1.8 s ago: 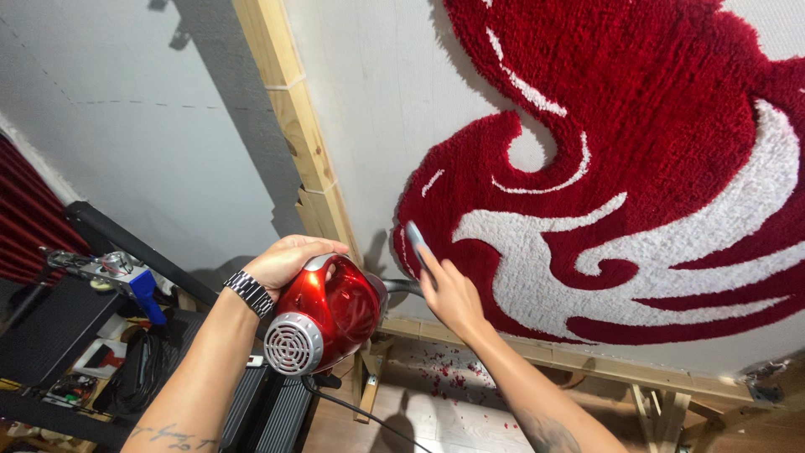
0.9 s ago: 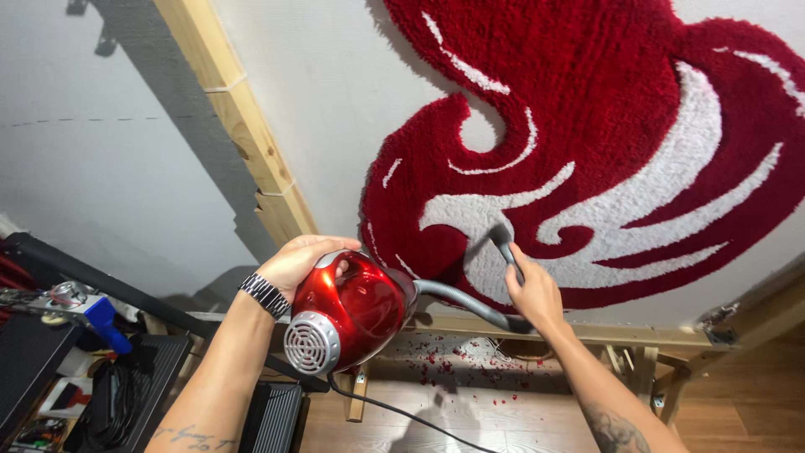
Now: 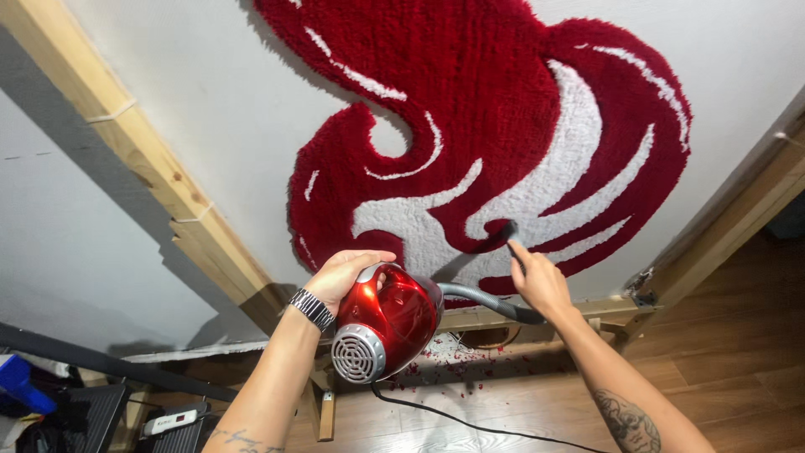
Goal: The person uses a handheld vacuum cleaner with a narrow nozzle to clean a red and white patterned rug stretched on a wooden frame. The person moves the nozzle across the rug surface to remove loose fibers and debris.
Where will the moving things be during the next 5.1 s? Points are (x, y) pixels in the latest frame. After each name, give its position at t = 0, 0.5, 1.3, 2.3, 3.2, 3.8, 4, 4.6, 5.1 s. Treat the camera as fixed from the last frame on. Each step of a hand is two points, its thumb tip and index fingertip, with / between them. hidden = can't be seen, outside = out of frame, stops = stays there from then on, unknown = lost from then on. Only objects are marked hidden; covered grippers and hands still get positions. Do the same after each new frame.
red handheld vacuum cleaner with grey hose and nozzle: (387, 320) (416, 322) (441, 332) (438, 375) (379, 374) (365, 386) (368, 382) (393, 378) (398, 387)
left hand: (380, 258)/(393, 255) (409, 263)/(419, 261) (422, 278)/(429, 272) (434, 315)/(441, 314) (375, 321)/(385, 319) (370, 334)/(381, 334) (372, 333)/(383, 332) (400, 333)/(410, 332) (406, 344)/(415, 345)
right hand: (513, 264)/(513, 243) (529, 271)/(532, 256) (549, 270)/(550, 256) (483, 298)/(483, 286) (466, 315)/(473, 317) (453, 331)/(460, 330) (428, 316)/(433, 314) (458, 316)/(465, 312) (441, 332)/(446, 326)

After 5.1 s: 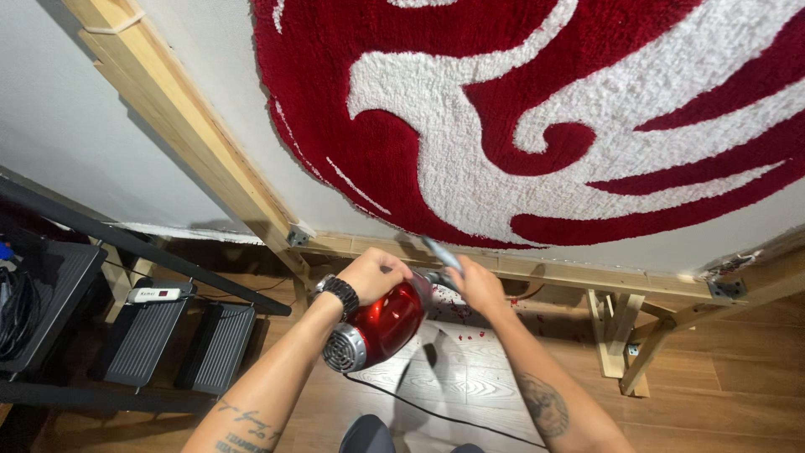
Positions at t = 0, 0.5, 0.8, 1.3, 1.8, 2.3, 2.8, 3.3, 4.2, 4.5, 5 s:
red handheld vacuum cleaner with grey hose and nozzle: (382, 320) (357, 323) (321, 313) (274, 291) (245, 276) (258, 256) (316, 241) (388, 242) (416, 269) (376, 257) (360, 248)
left hand: (400, 273)/(410, 277) (372, 277)/(382, 282) (337, 267)/(347, 272) (288, 241)/(301, 246) (256, 222)/(274, 227) (266, 197)/(284, 205) (331, 180)/(346, 188) (411, 172)/(422, 181) (418, 192)/(430, 201) (388, 181)/(400, 192) (364, 175)/(377, 183)
right hand: (449, 270)/(456, 265) (419, 280)/(428, 273) (392, 245)/(401, 245) (339, 217)/(351, 220) (337, 198)/(349, 207) (372, 179)/(384, 190) (489, 167)/(492, 182) (579, 154)/(587, 185) (511, 132)/(529, 141) (499, 182)/(514, 186) (622, 182)/(625, 201)

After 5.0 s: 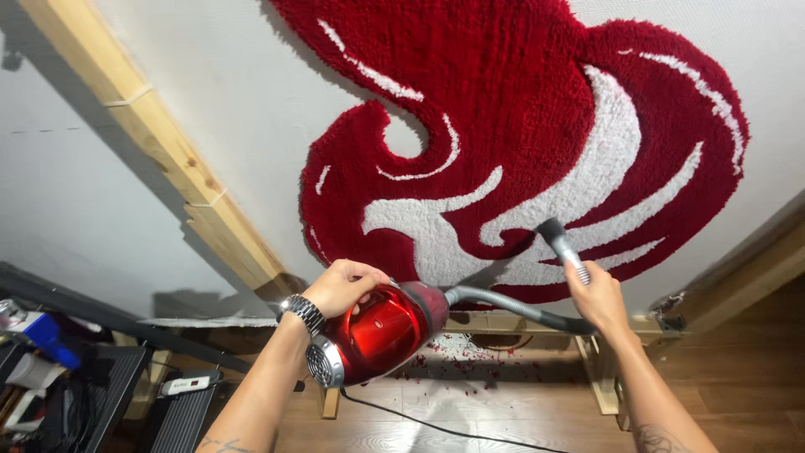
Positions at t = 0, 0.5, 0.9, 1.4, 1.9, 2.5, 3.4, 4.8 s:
red handheld vacuum cleaner with grey hose and nozzle: (380, 331) (398, 329) (394, 333) (403, 333) (395, 340) (412, 332) (472, 367) outside
left hand: (380, 280)/(389, 283) (409, 278)/(417, 283) (403, 285)/(411, 290) (411, 286)/(419, 291) (407, 292)/(414, 298) (425, 289)/(433, 295) (505, 339)/(504, 313) outside/(744, 443)
right hand: (560, 264)/(567, 274) (564, 269)/(561, 288) (543, 253)/(533, 260) (543, 251)/(532, 249) (539, 273)/(541, 271) (616, 286)/(606, 301) (634, 312)/(633, 335) outside

